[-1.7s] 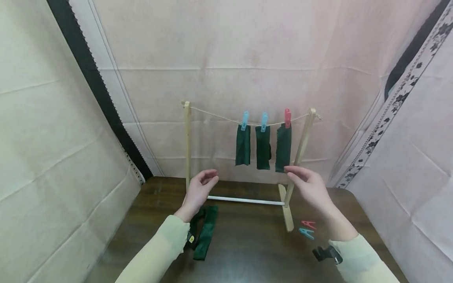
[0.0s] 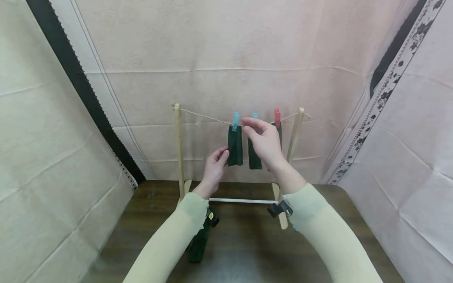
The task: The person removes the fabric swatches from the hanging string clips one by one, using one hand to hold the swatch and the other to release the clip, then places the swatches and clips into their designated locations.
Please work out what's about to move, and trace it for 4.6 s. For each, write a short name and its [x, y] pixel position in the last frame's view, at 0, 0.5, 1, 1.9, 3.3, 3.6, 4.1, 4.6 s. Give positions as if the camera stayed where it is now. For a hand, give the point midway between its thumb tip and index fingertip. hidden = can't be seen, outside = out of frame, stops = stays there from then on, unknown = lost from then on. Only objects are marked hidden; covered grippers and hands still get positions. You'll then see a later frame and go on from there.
right hand: [242, 123] [241, 119] [236, 114] [233, 114] [231, 120] stops

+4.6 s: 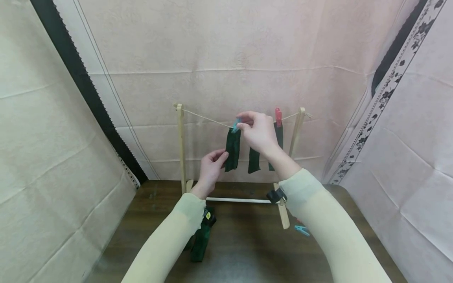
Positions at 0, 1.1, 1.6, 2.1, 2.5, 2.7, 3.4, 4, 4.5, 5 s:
dark green fabric swatch: [233, 150] [234, 150] [233, 162] [232, 162] [231, 163] [231, 165] [231, 171] [230, 186] [229, 202] [228, 212]
blue clothespin: [236, 125] [236, 127] [236, 124] [235, 120] [236, 121] [236, 123] [244, 136] [252, 167] [260, 195] [275, 206]
left hand: [226, 152] [228, 151] [228, 153] [227, 153] [226, 155] [226, 156] [225, 162] [224, 178] [224, 194] [224, 204]
right hand: [236, 120] [236, 119] [237, 116] [238, 113] [238, 115] [238, 116] [247, 131] [255, 164] [262, 192] [279, 203]

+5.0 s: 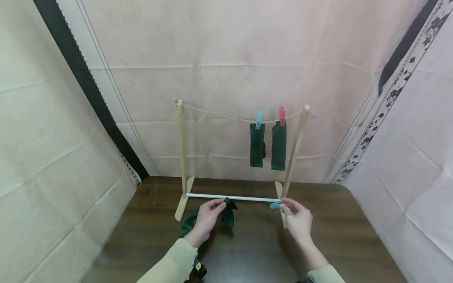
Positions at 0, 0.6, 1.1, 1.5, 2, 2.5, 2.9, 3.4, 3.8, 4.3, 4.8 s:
dark green fabric swatch: [229, 211] [223, 221] [215, 226] [216, 229] [220, 227] [218, 228] [222, 227] [219, 229] stops
blue clothespin: [276, 205] [288, 209] [291, 211] [294, 212] [298, 214] [300, 215] [301, 217] [303, 219] [307, 222] [311, 226] [317, 231]
left hand: [224, 202] [219, 212] [211, 221] [216, 219] [213, 220] [215, 218] [218, 220] [216, 222] [216, 223] stops
right hand: [281, 202] [292, 207] [295, 209] [299, 209] [303, 211] [304, 212] [305, 214] [308, 217] [312, 220] [317, 223] [322, 229]

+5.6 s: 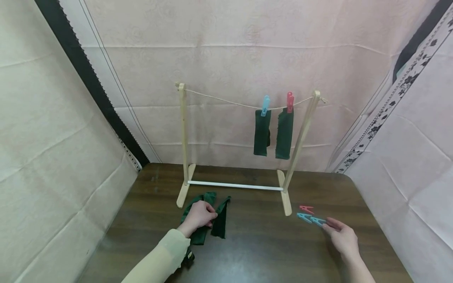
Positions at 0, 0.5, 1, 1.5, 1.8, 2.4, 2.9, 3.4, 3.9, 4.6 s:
dark green fabric swatch: [220, 219] [220, 218] [220, 229] stops
left hand: [215, 215] [214, 214] [213, 209] [215, 197] [218, 190] [235, 167] [243, 148] [247, 141] [256, 142] [254, 144]
right hand: [324, 221] [327, 218] [327, 210] [323, 197] [321, 186] [301, 158] [283, 143] [277, 129] [272, 112] [271, 102]

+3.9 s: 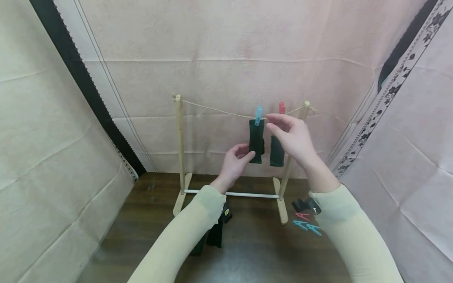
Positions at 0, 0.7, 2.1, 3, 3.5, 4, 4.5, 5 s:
right hand: [265, 120] [264, 111] [259, 109] [258, 111] stops

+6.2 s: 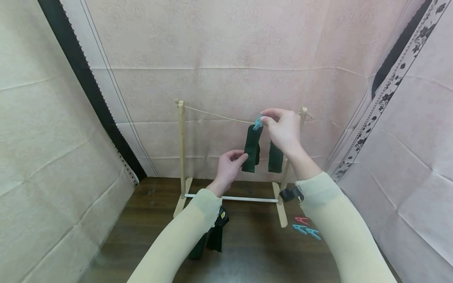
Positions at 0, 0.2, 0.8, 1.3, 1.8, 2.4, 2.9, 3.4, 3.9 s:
dark green fabric swatch: [252, 149] [252, 148] [249, 163] [249, 163] [248, 163] [247, 162] [246, 163] [246, 165] [246, 169]
blue clothespin: [258, 123] [258, 123] [260, 116] [259, 117] [259, 118] [261, 120] [262, 125] [266, 131] [270, 148]
right hand: [260, 115] [261, 114] [265, 108] [265, 109] [265, 111] [266, 114] [268, 119] [272, 126] [277, 142]

